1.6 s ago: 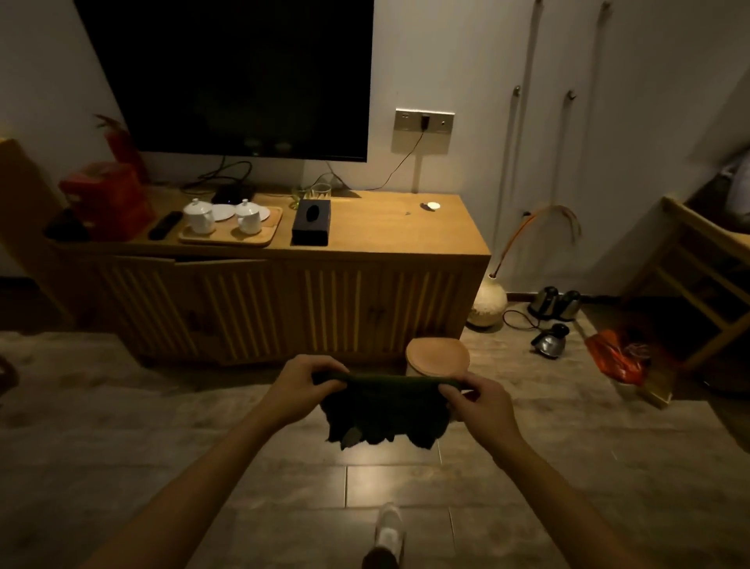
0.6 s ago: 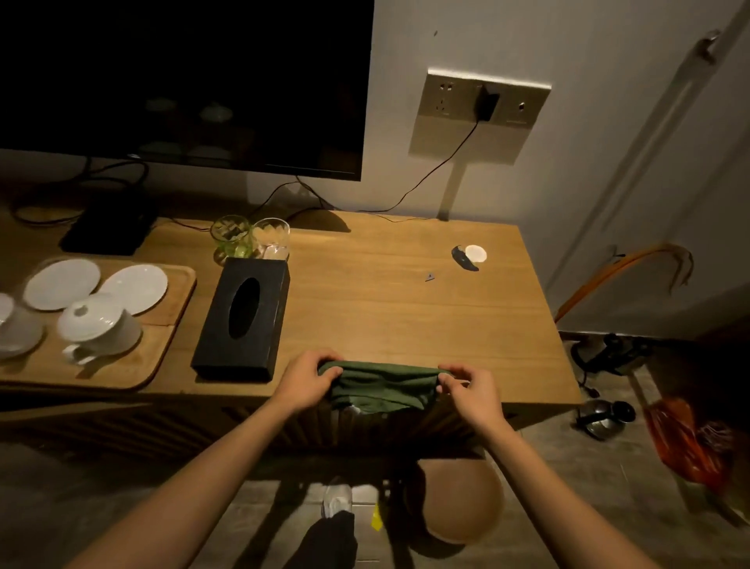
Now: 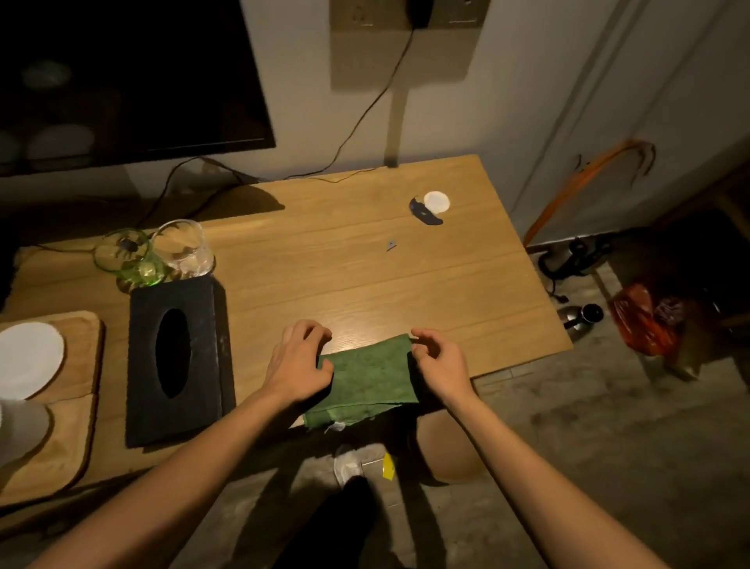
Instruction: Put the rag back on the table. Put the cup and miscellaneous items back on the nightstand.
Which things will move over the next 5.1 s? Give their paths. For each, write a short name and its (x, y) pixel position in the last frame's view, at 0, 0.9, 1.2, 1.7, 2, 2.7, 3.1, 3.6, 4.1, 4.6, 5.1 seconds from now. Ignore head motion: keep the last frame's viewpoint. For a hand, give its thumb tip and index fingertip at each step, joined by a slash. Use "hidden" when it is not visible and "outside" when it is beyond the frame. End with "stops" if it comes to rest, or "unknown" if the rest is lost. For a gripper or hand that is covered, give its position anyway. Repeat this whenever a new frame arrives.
green rag: (366, 380) outside hidden hidden hidden hidden hidden hidden hidden hidden hidden
left hand: (328, 363)/(330, 337) outside unknown

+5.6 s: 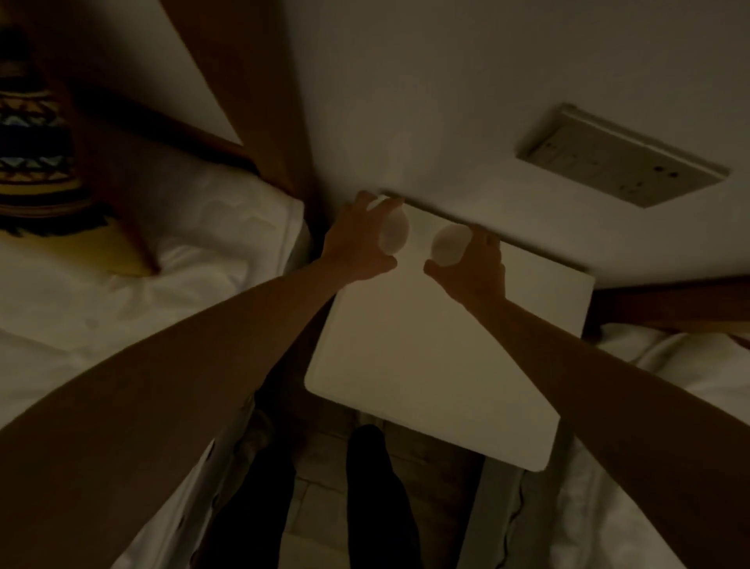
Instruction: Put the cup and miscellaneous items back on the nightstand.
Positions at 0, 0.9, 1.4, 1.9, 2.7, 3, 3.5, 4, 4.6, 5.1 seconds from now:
white cup: (389, 228) (408, 219) stops
reed diffuser with white flower: outside outside outside outside outside outside (50, 385) (392, 297) (522, 279) (513, 273)
small white no-smoking sign: outside outside outside outside outside outside (193, 324) (459, 313) (560, 303) (557, 299)
left hand: (393, 260)/(395, 198) (415, 259)/(414, 184) (268, 299)/(208, 218) (23, 519)/outside outside outside (94, 375)/(72, 355) (401, 297)/(402, 283) (511, 284)/(523, 267) (502, 285)/(509, 265)
right hand: (424, 264)/(475, 229) (416, 257)/(477, 218) (300, 250)/(325, 195) (8, 443)/outside outside outside (197, 336)/(204, 310) (464, 326)/(466, 305) (571, 311)/(568, 294) (568, 305)/(565, 288)

